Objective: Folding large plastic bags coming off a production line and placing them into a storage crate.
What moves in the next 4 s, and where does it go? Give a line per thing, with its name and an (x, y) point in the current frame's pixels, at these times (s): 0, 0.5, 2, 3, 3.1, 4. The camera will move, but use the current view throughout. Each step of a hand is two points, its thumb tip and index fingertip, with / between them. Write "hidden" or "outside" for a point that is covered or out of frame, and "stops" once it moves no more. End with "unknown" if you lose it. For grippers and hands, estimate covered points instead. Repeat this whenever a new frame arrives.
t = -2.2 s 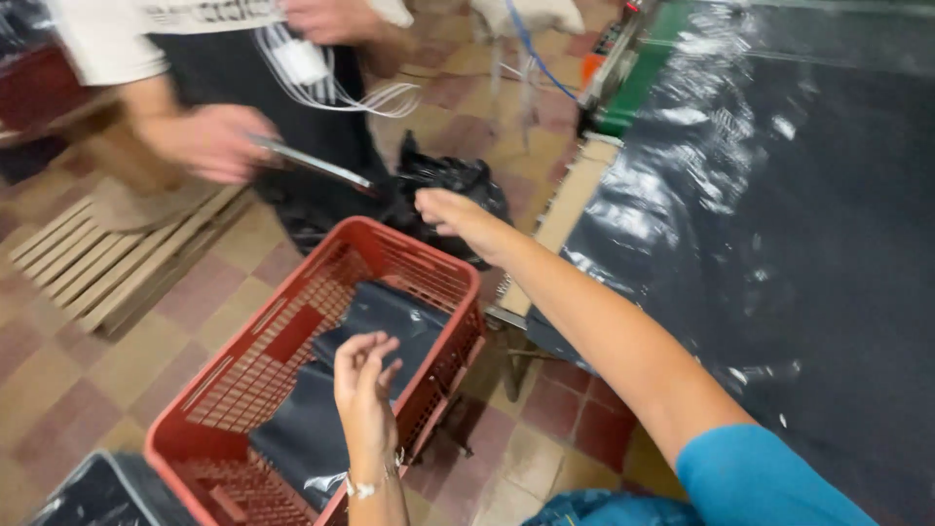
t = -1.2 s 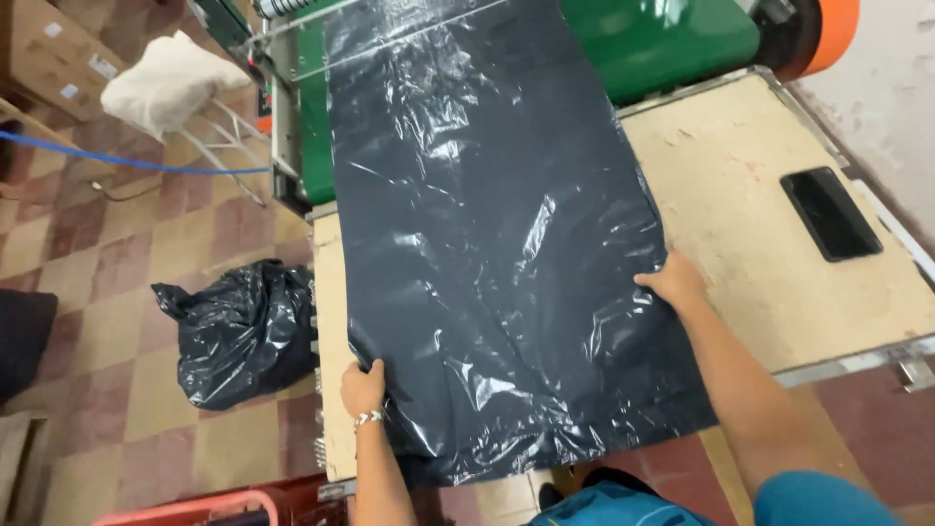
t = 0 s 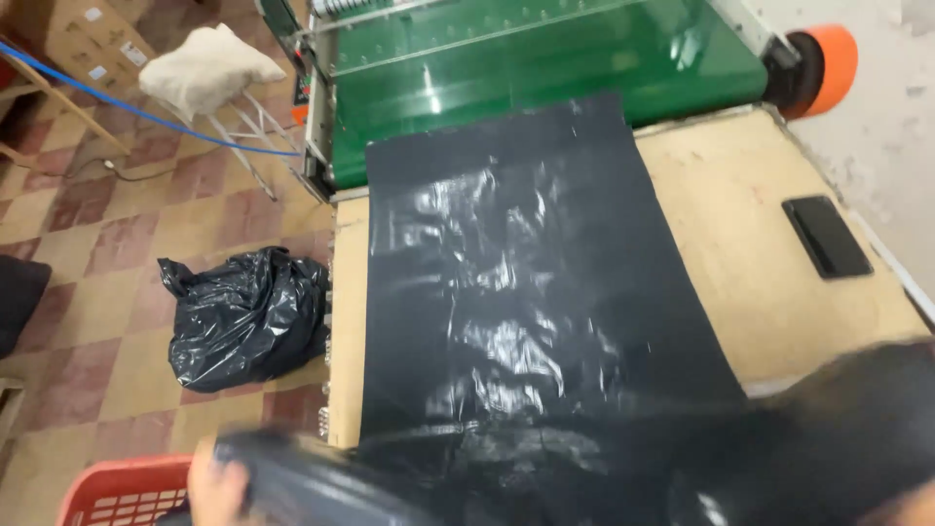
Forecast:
large black plastic bag: (533, 394) (523, 221) (529, 268) (519, 240) (523, 240) (527, 255)
right hand: (879, 389)/(889, 383) (699, 271)/(708, 297) (555, 325)/(556, 293) (597, 160)/(621, 151) (601, 156)/(618, 147) (674, 217)/(646, 218)

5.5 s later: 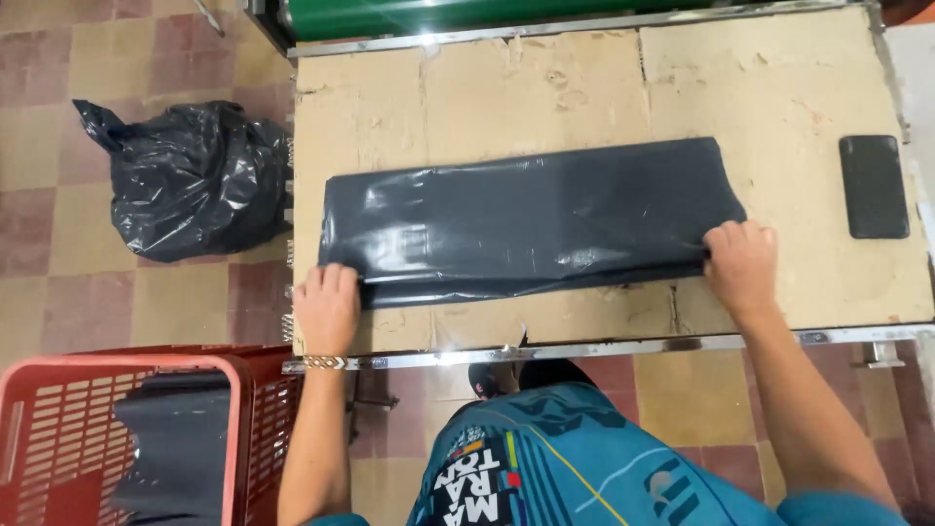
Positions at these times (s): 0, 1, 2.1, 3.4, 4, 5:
large black plastic bag: (529, 222) (540, 229) (565, 234) (556, 269) (575, 266) (604, 245)
left hand: (348, 281)/(348, 282) (442, 292)/(406, 260) (421, 305)/(394, 262) unknown
right hand: (722, 249)/(716, 246) (600, 264)/(625, 221) (655, 248)/(677, 239) (494, 349)/(482, 328) (480, 388)/(479, 337) (615, 310)/(608, 319)

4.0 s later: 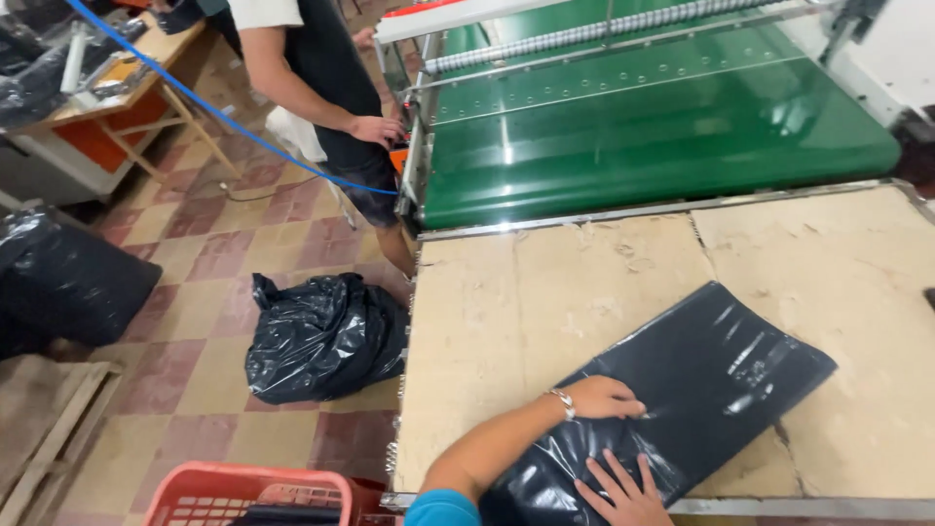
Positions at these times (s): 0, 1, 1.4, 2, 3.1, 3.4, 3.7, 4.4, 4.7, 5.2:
large black plastic bag: (665, 409) (693, 393) (700, 394) (706, 412) outside outside outside hidden hidden hidden
left hand: (643, 407)/(633, 415) (603, 371)/(592, 377) (679, 399)/(654, 354) (705, 367)/(694, 357) outside outside outside outside/(458, 518) (628, 484)/(621, 462) (587, 430)/(589, 425)
right hand: outside/(574, 479) (717, 464)/(711, 477) (678, 492)/(695, 417) (776, 364)/(780, 345) outside outside outside (652, 428)/(642, 419) (784, 398)/(777, 388) (773, 373)/(795, 346)

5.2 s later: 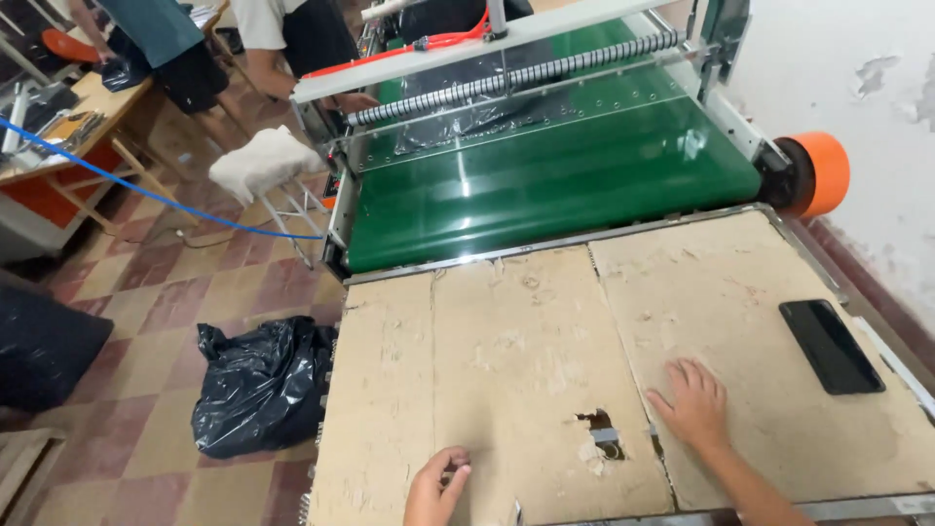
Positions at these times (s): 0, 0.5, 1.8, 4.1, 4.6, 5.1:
left hand: (465, 468)/(470, 462) (436, 388)/(437, 389) (437, 387)/(437, 394) (454, 391)/(435, 403) (450, 384)/(438, 395) (448, 380)/(439, 392)

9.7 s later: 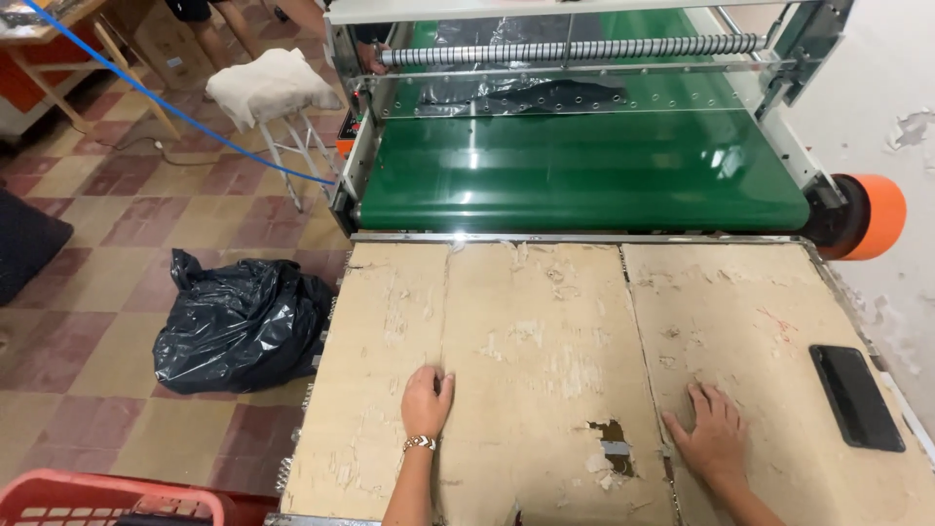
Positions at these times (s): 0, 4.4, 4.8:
large black plastic bag: (514, 66) (514, 66) (543, 120)
left hand: (449, 375)/(441, 383) (486, 263)/(496, 273) (479, 231)/(494, 236)
right hand: (665, 413)/(690, 386) (655, 442)/(682, 412) (670, 439)/(686, 415)

